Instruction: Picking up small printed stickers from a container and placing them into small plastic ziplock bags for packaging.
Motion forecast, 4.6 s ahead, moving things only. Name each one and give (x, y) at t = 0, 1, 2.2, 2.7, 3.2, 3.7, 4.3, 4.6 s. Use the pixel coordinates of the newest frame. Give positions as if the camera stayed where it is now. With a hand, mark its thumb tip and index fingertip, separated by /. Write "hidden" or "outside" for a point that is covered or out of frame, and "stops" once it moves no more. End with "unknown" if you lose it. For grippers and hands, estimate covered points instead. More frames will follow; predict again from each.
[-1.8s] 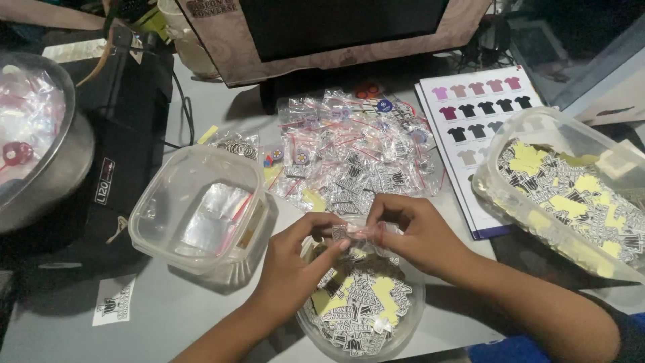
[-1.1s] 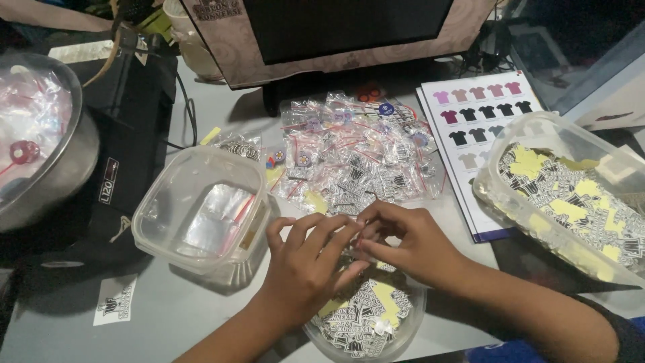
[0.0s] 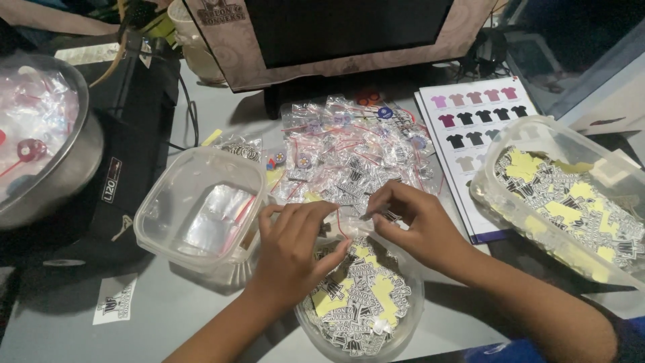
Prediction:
small clear ziplock bag with red seal: (333, 224) (343, 228) (344, 231) (352, 238) (354, 243) (353, 235) (354, 221) (351, 225)
black-and-white printed sticker: (378, 212) (368, 228) (370, 235) (370, 233) (366, 236) (358, 230) hidden hidden
left hand: (349, 241)/(335, 211) (355, 239)/(341, 216) (353, 245)/(349, 215) (356, 250)/(354, 226) (362, 253)/(357, 224) (363, 253)/(349, 222) (332, 233)/(329, 201) (335, 234)/(330, 210)
right hand: (372, 221)/(369, 215) (356, 236)/(369, 238) (362, 252)/(370, 242) (359, 242)/(369, 235) (361, 239)/(364, 232) (355, 236)/(354, 239) (365, 220)/(385, 227) (365, 225)/(386, 229)

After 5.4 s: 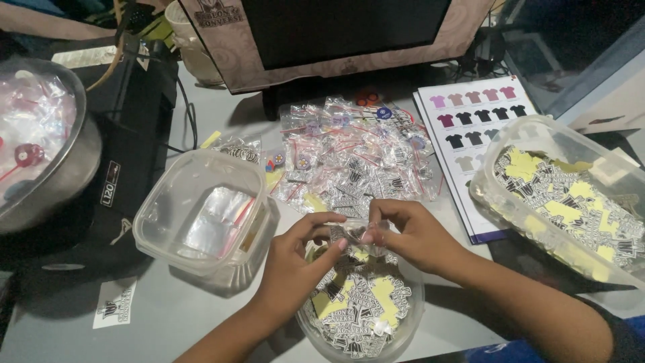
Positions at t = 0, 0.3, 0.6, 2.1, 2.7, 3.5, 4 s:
small clear ziplock bag with red seal: (352, 232) (350, 226) (350, 228) (352, 180) hidden hidden hidden
left hand: (344, 243)/(345, 222) (333, 235)/(326, 219) (336, 235)/(332, 217) (322, 244)/(324, 226) (212, 212)/(220, 199) (202, 213)/(206, 208) (214, 212)/(214, 198)
right hand: (359, 235)/(374, 241) (363, 227)/(364, 235) (364, 231)/(365, 232) (365, 196)/(357, 161) (394, 176)/(396, 131) (386, 174)/(396, 138) (385, 178)/(395, 138)

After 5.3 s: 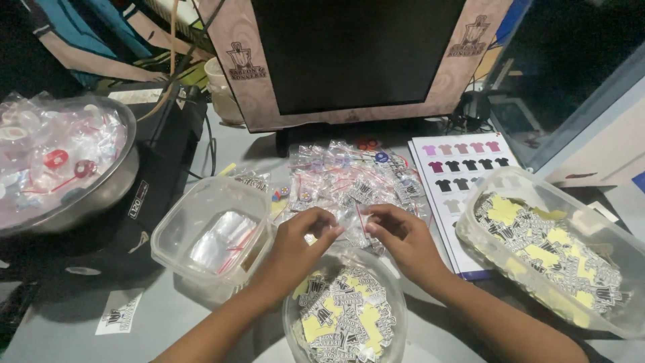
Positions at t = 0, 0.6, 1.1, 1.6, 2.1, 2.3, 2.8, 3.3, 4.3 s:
small clear ziplock bag with red seal: (350, 223) (352, 251) (352, 251) (354, 254) (353, 243) (347, 231) (350, 231) (349, 246) (347, 245)
left hand: (341, 234)/(336, 225) (354, 253)/(346, 259) (351, 254)/(343, 260) (358, 253)/(347, 259) (359, 256)/(344, 249) (339, 224)/(331, 199) (336, 229)/(312, 190) (357, 259)/(354, 231) (358, 262)/(354, 231)
right hand: (363, 228)/(362, 220) (355, 258)/(357, 255) (357, 253)/(366, 259) (359, 254)/(363, 255) (366, 244)/(366, 233) (366, 241)/(365, 237) (365, 234)/(369, 226) (360, 242)/(362, 233) (365, 244)/(364, 243)

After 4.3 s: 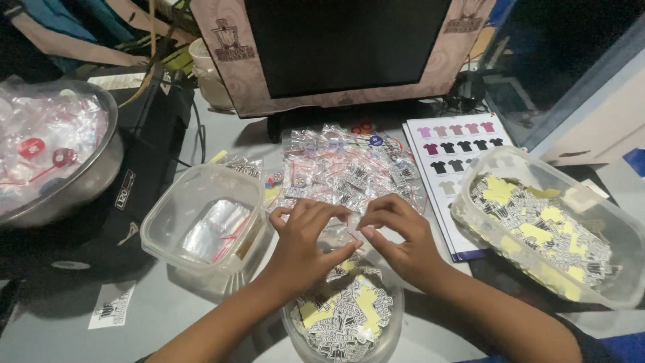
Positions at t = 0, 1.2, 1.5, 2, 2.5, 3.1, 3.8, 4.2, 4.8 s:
small clear ziplock bag with red seal: (344, 229) (322, 228) (324, 226) (337, 236) (338, 238) (344, 243) (347, 245) (353, 253) (357, 256)
black-and-white printed sticker: hidden hidden (372, 237) (366, 235) (365, 238) (365, 240) (360, 241) hidden hidden
left hand: (355, 246)/(350, 215) (340, 241)/(334, 210) (340, 245)/(334, 212) (349, 254)/(346, 223) (346, 251)/(345, 223) (346, 253)/(348, 228) (354, 260)/(353, 226) (359, 264)/(362, 238) (362, 273)/(364, 245)
right hand: (362, 227)/(361, 227) (348, 287)/(347, 284) (361, 242)/(363, 238) (354, 245)/(363, 224) (354, 247)/(364, 245) (354, 246)/(367, 248) (353, 248)/(352, 248) (358, 256)/(366, 255) (358, 256)/(364, 252)

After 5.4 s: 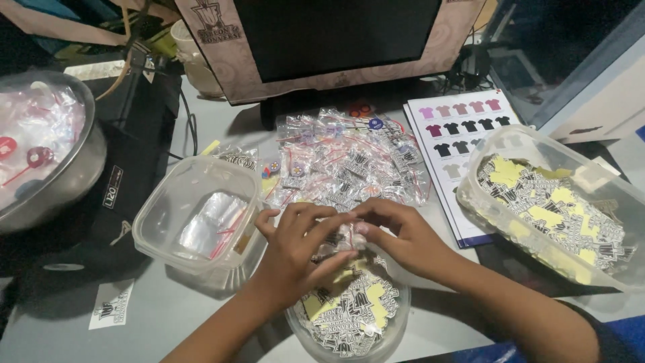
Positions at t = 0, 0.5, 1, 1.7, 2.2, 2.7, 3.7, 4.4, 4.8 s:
small clear ziplock bag with red seal: (344, 238) (324, 222) (323, 223) (339, 229) (345, 237) (344, 236) (347, 239) (340, 238) (342, 227)
black-and-white printed sticker: hidden hidden (371, 211) (366, 226) (364, 234) (358, 230) hidden hidden hidden
left hand: (353, 255)/(348, 215) (341, 237)/(334, 198) (341, 239)/(336, 200) (348, 246)/(346, 212) (349, 247)/(351, 219) (344, 247)/(349, 220) (358, 260)/(354, 218) (360, 275)/(343, 209) (320, 223)/(322, 199)
right hand: (358, 228)/(347, 222) (355, 297)/(358, 277) (364, 219)/(362, 212) (352, 235)/(368, 236) (355, 243)/(362, 242) (354, 242)/(352, 206) (350, 239)/(353, 238) (351, 236)/(354, 234) (363, 225)/(357, 216)

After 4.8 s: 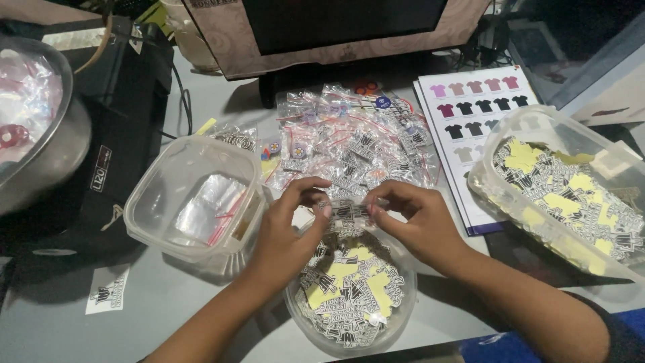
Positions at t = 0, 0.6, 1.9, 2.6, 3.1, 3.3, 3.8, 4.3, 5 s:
small clear ziplock bag with red seal: (348, 215) (348, 215) (313, 195) (323, 200) (330, 206) (330, 207) (330, 202) (333, 205) (338, 213)
black-and-white printed sticker: hidden hidden (359, 221) (362, 199) (361, 204) (361, 204) (362, 197) (359, 199) (350, 210)
left hand: (324, 210)/(327, 184) (336, 216)/(341, 194) (329, 210)/(321, 175) (336, 213)/(333, 185) (342, 222)/(341, 190) (343, 223)/(342, 191) (330, 218)/(326, 168) (332, 220)/(326, 168) (341, 228)/(338, 179)
right hand: (369, 213)/(364, 203) (359, 220)/(365, 215) (359, 219)/(358, 217) (355, 207)/(355, 202) (355, 214)/(360, 211) (351, 213)/(356, 212) (356, 203)/(358, 194) (356, 209)/(360, 203) (352, 222)/(367, 215)

